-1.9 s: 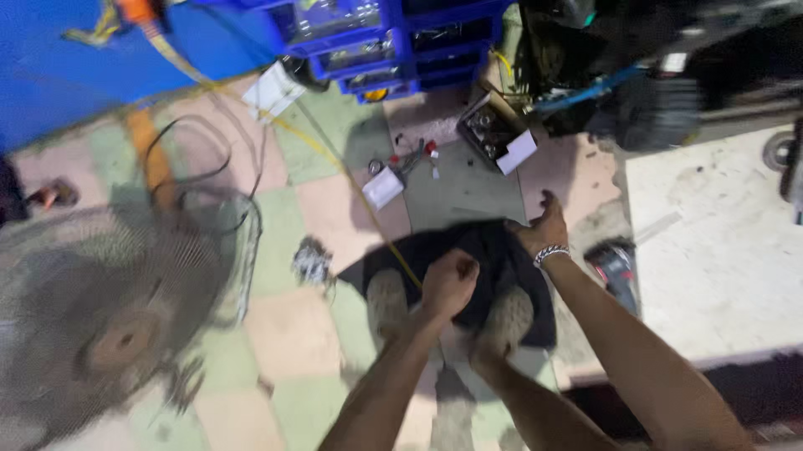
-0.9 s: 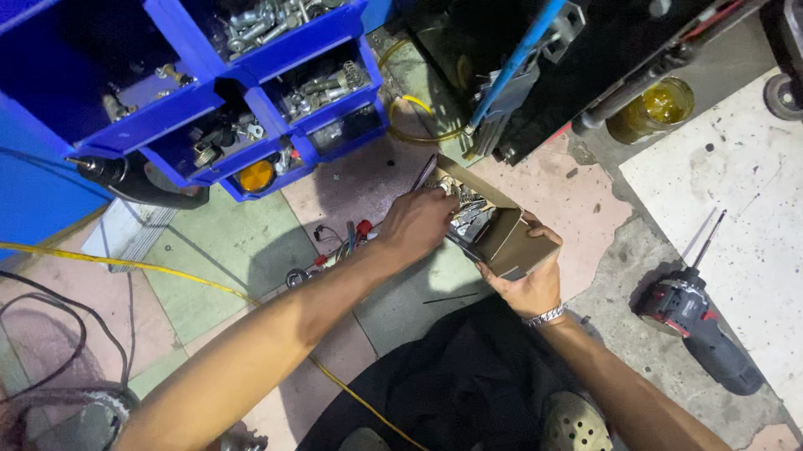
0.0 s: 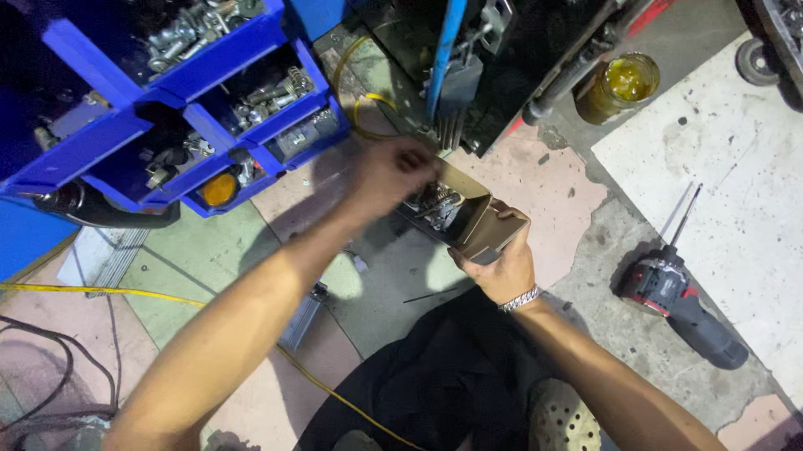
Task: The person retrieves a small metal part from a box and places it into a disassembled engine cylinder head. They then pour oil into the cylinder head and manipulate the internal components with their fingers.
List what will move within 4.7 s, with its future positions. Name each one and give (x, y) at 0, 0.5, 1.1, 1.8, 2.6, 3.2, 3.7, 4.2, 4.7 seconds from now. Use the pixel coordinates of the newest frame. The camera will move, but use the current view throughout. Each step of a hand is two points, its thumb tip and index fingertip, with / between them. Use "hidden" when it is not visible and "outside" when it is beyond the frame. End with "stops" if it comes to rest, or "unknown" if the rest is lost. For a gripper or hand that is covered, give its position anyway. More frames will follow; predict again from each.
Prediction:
small cardboard parts box: (454, 213) (443, 219) (443, 212) (430, 204) stops
thin metal pin: hidden (374, 171) (389, 208) outside hidden hidden hidden hidden hidden
left hand: (436, 168)/(435, 162) (368, 168)/(373, 164) (383, 191)/(388, 166) outside unknown
right hand: (453, 252)/(503, 211) (446, 267)/(496, 231) (447, 260)/(495, 217) outside unknown

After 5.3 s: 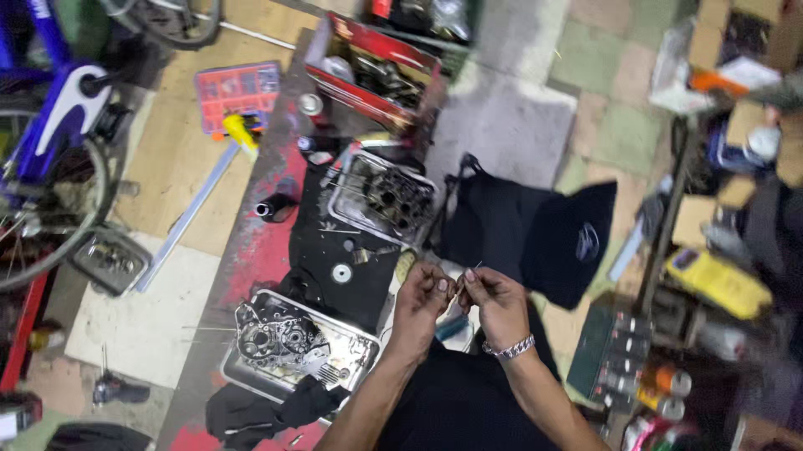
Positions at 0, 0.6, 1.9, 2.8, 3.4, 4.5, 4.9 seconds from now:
thin metal pin: (464, 281) (388, 156) (386, 174) (378, 180) stops
left hand: (447, 279)/(443, 275) (419, 200)/(409, 196) (383, 208)/(377, 210) (390, 207)/(382, 202) stops
right hand: (466, 273)/(460, 286) (392, 157)/(388, 165) (389, 175)/(383, 175) stops

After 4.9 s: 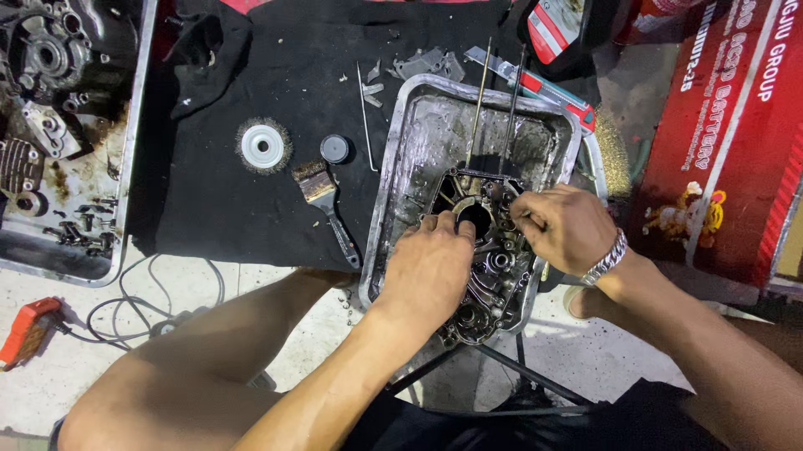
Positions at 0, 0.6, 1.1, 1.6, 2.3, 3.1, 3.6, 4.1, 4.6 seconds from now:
thin metal pin: (511, 213) (513, 214) (508, 204) (518, 203) (526, 201) (533, 200) stops
left hand: (449, 259)/(458, 229) (450, 256)/(458, 231) (449, 260)/(460, 230) (456, 274)/(463, 233) (451, 261)/(461, 235) (449, 266)/(461, 238) (451, 267)/(464, 240) (457, 266)/(465, 243) (464, 266)/(470, 246)
right hand: (524, 225)/(520, 216) (520, 219)/(522, 208) (522, 220)/(522, 214) (523, 211)/(525, 200) (528, 206)/(532, 199) (533, 200)/(536, 195) (545, 216)/(544, 213) (545, 215)/(547, 207) (543, 211)/(548, 207)

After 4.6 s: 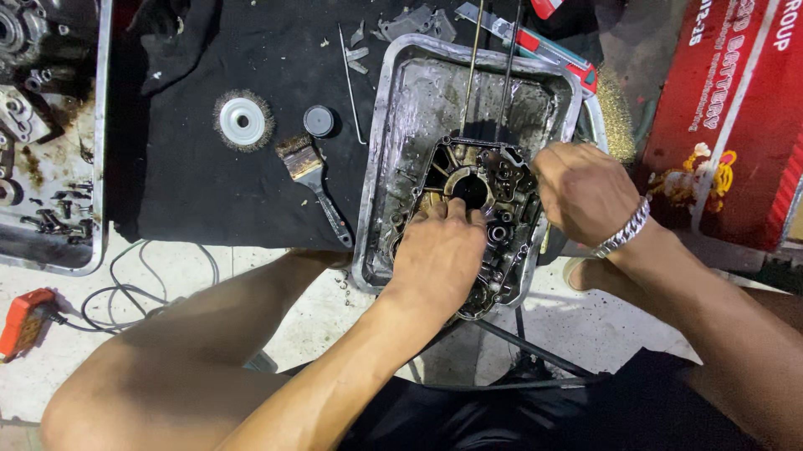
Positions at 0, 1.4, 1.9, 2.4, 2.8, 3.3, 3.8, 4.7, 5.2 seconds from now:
left hand: (461, 242)/(467, 220) (528, 211)/(524, 208) (552, 176)/(537, 178) (481, 196)/(473, 181) (460, 182)/(461, 178) (465, 206)/(468, 201) (465, 207)/(466, 205) (463, 219)/(465, 216) (468, 217)/(465, 210)
right hand: (544, 180)/(549, 175) (557, 247)/(566, 181) (551, 222)/(563, 173) (539, 183)/(544, 169) (543, 186)/(542, 171) (547, 183)/(569, 171) (545, 186)/(554, 170) (549, 176)/(558, 167) (535, 185)/(543, 177)

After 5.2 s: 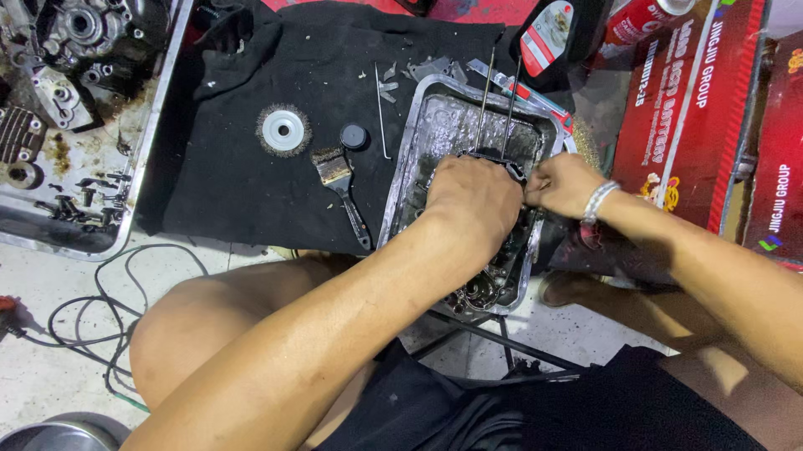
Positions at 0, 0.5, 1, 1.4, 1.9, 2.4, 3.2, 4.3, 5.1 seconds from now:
thin metal pin: (523, 192) (531, 186) (529, 194) (532, 186) (500, 232) (495, 235) (508, 228) hidden hidden
left hand: (496, 202)/(489, 200) (490, 210)/(484, 211) (472, 211)/(464, 206) (466, 204)/(460, 200) (463, 202)/(461, 198) (463, 210)/(458, 209) (464, 212)/(460, 208) (467, 217)/(461, 212) (468, 222)/(462, 216)
right hand: (530, 198)/(536, 193) (538, 190)/(547, 191) (535, 201)/(542, 200) (538, 193)/(542, 191) (500, 234)/(511, 237) (495, 234)/(500, 239) (505, 228)/(514, 237) (469, 275)/(472, 270) (454, 283)/(461, 277)

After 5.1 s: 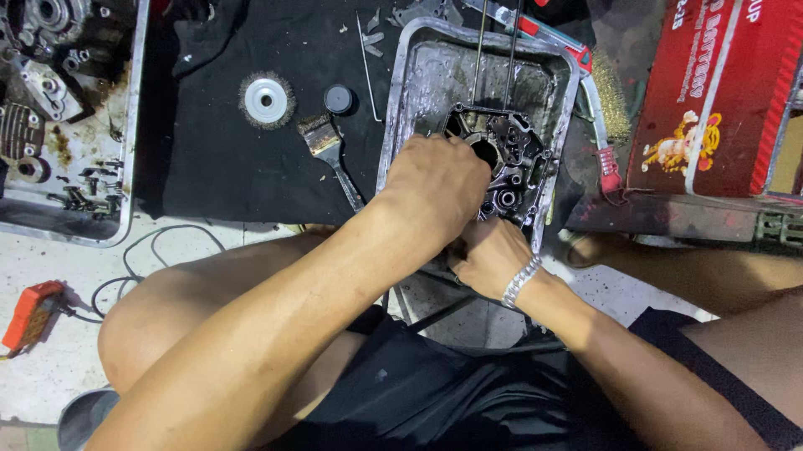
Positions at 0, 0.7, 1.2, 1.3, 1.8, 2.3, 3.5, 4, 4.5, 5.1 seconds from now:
thin metal pin: hidden (456, 244) (473, 270) (480, 279) (470, 278) (481, 277) (464, 299) (477, 282) (472, 273) (471, 266)
left hand: (460, 190)/(455, 183) (452, 252)/(451, 240) (474, 276)/(470, 269) (480, 286)/(478, 276) (468, 278)/(460, 275) (479, 284)/(479, 274) (466, 312)/(459, 301) (481, 285)/(472, 275) (476, 281)/(468, 275) (472, 283)/(464, 278)
right hand: (455, 254)/(463, 248) (489, 254)/(485, 233) (541, 282)/(533, 220) (538, 287)/(531, 225) (540, 297)/(531, 234) stops

